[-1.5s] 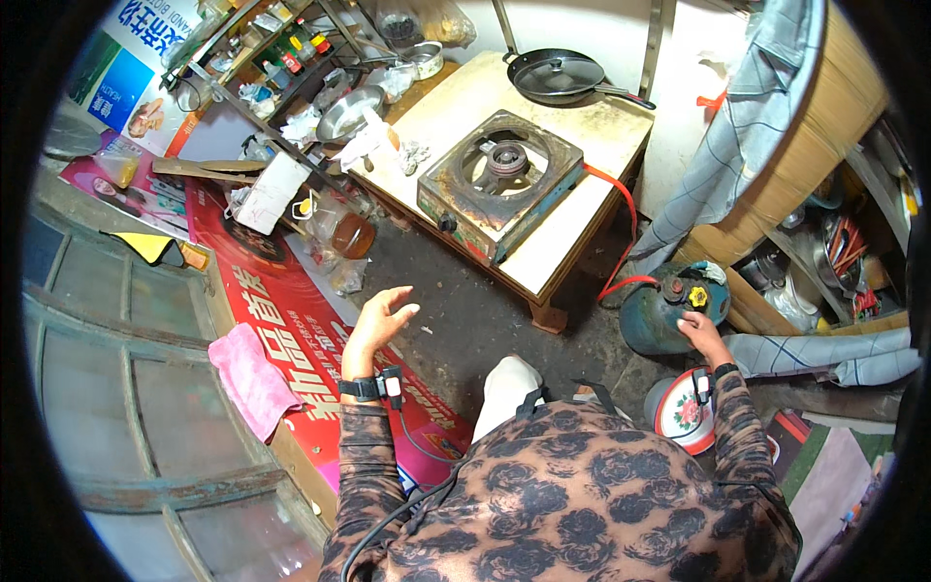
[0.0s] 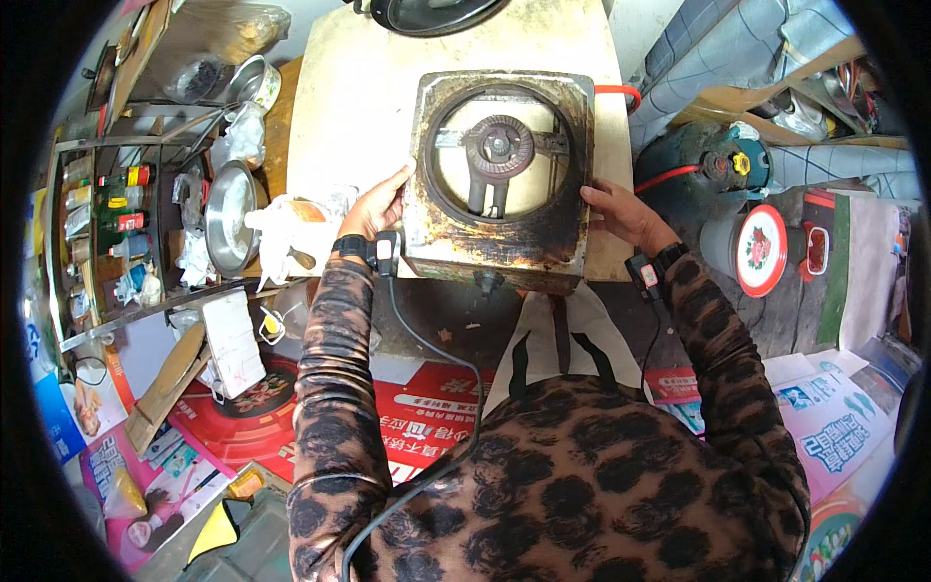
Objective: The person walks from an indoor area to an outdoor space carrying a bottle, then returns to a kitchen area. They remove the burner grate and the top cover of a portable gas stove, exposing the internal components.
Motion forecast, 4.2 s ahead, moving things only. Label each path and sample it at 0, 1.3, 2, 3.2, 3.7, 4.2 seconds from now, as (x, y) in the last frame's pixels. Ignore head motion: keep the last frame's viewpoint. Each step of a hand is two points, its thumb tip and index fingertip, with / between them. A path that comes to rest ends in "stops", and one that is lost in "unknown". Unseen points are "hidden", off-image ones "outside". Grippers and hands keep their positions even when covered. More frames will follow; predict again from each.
blue portable gas stove: (499, 175) (567, 183) (586, 195) (671, 312) (655, 284) (657, 277)
cast-iron stove burner: (498, 150) (567, 220) (593, 198) (608, 277) stops
left hand: (412, 165)/(420, 168) (411, 244)/(395, 189) (463, 234)/(438, 163) (623, 295)/(667, 214) (589, 273)/(642, 198) (595, 269)/(641, 184)
right hand: (584, 187)/(571, 185) (629, 256)/(616, 192) (640, 239)/(620, 193) (595, 291)/(597, 265) (612, 290)/(598, 279) (613, 262)/(586, 256)

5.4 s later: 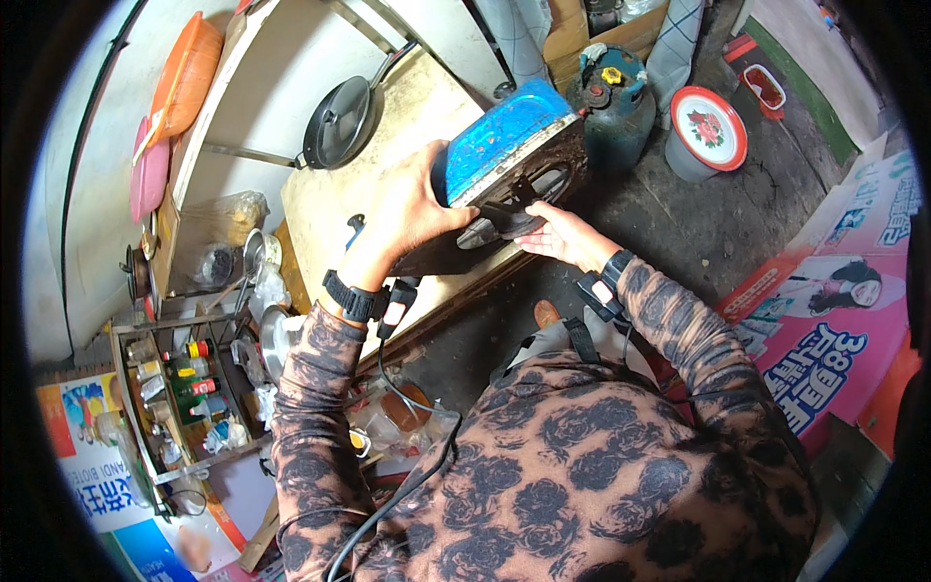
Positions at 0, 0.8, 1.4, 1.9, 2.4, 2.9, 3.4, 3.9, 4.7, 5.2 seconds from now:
blue portable gas stove: (487, 178) (476, 187) (482, 185) (494, 228) (514, 264) (514, 271) stops
cast-iron stove burner: (512, 221) (506, 223) (507, 221) (512, 243) (515, 262) (524, 266) (525, 268) (525, 262) (535, 261) (536, 258)
left hand: (467, 210)/(445, 147) (458, 218)/(440, 151) (455, 219)/(442, 154) (480, 268)/(462, 198) (522, 340)/(510, 277) (521, 338)/(520, 288) (526, 339)/(523, 293) (524, 331)/(528, 295) stops
right hand: (530, 205)/(520, 221) (525, 220)/(519, 225) (534, 229)/(533, 212) (542, 241)/(539, 223) (563, 244)/(557, 248) (561, 238)/(550, 246) (562, 238)/(552, 248) (552, 230)/(538, 241) (569, 235)/(551, 242) (575, 234)/(559, 246)

